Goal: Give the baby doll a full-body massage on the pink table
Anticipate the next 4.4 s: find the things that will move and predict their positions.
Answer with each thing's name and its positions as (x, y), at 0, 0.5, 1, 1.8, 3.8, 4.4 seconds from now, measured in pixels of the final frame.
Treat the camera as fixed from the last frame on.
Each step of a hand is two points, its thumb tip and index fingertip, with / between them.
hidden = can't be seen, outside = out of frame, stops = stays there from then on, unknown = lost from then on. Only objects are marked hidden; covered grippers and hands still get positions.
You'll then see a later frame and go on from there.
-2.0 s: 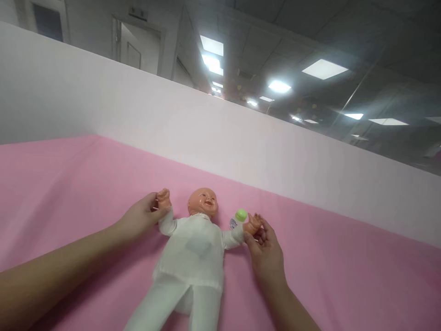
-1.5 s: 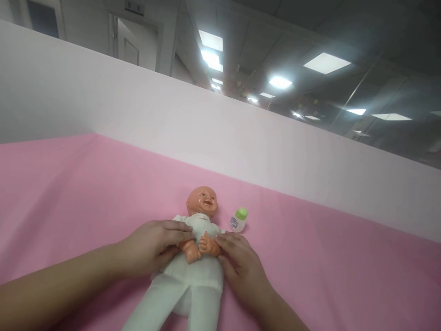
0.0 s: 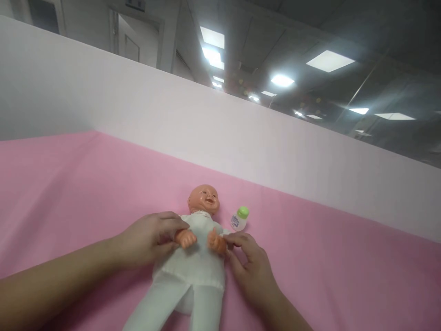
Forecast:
left hand: (180, 244)/(190, 237) (178, 247)/(193, 236) (159, 198)/(155, 200) (172, 225)/(176, 219) unknown
right hand: (229, 252)/(224, 241) (223, 258)/(216, 238) (256, 227)/(258, 226) (237, 243)/(244, 224) (229, 257)/(229, 242) (227, 258)/(223, 237)

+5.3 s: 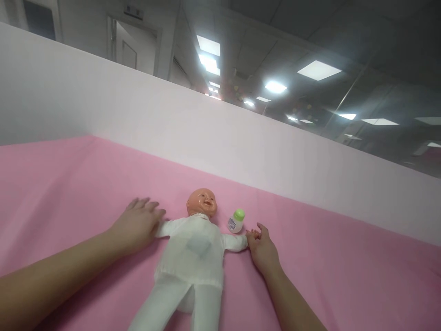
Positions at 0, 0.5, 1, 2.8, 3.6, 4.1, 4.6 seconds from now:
baby doll in white onesie: (194, 253) (203, 258) (202, 254) (200, 251) stops
left hand: (164, 231)/(166, 222) outside (193, 302)/(211, 286) (193, 317)/(212, 298) (194, 303)/(209, 282) unknown
right hand: (250, 233)/(259, 224) (253, 232)/(262, 224) (252, 227)/(256, 224) (257, 227)/(257, 224) (222, 245)/(223, 227) (254, 230)/(257, 230) (246, 229)/(254, 223)

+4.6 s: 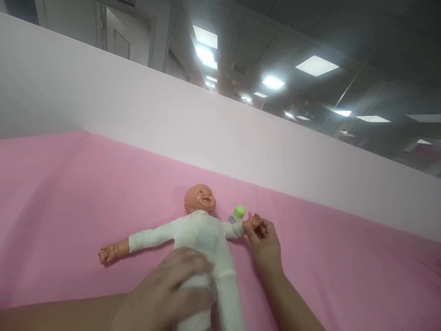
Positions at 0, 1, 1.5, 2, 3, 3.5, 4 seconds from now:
baby doll in white onesie: (201, 250) (193, 254) (192, 256) (194, 254) stops
left hand: (201, 330)/(217, 311) outside unknown
right hand: (246, 226)/(254, 220) (218, 253)/(218, 239) (251, 232)/(255, 224) (253, 226)/(257, 216) (232, 234)/(232, 223) (243, 231)/(247, 224) (229, 235)/(231, 224)

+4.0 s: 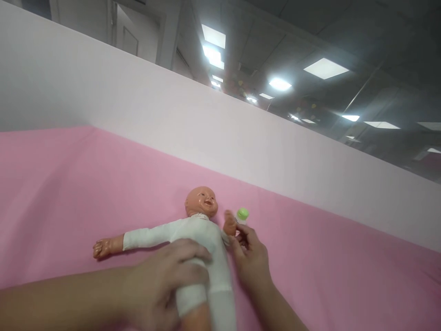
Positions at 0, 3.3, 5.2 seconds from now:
left hand: (186, 313)/(208, 290) outside/(214, 309) outside/(215, 327)
right hand: (233, 238)/(234, 226) (231, 237)/(238, 218) (247, 231)/(258, 215)

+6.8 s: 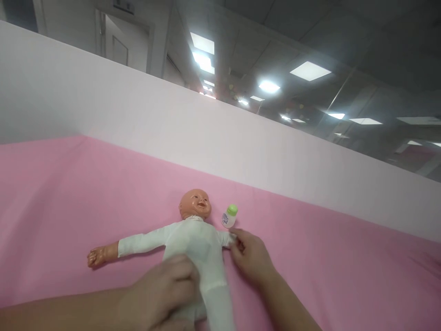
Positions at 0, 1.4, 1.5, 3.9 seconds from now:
left hand: outside (183, 238)/(172, 223) (183, 239)/(173, 223) (179, 243)/(191, 215)
right hand: (239, 240)/(233, 230) outside unknown

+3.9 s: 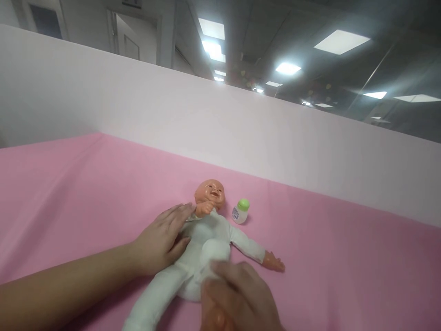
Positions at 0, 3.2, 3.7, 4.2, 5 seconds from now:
left hand: (184, 238)/(196, 209) (166, 190)/(168, 200) (185, 217)/(191, 201) (189, 224)/(195, 206) (169, 197)/(168, 197)

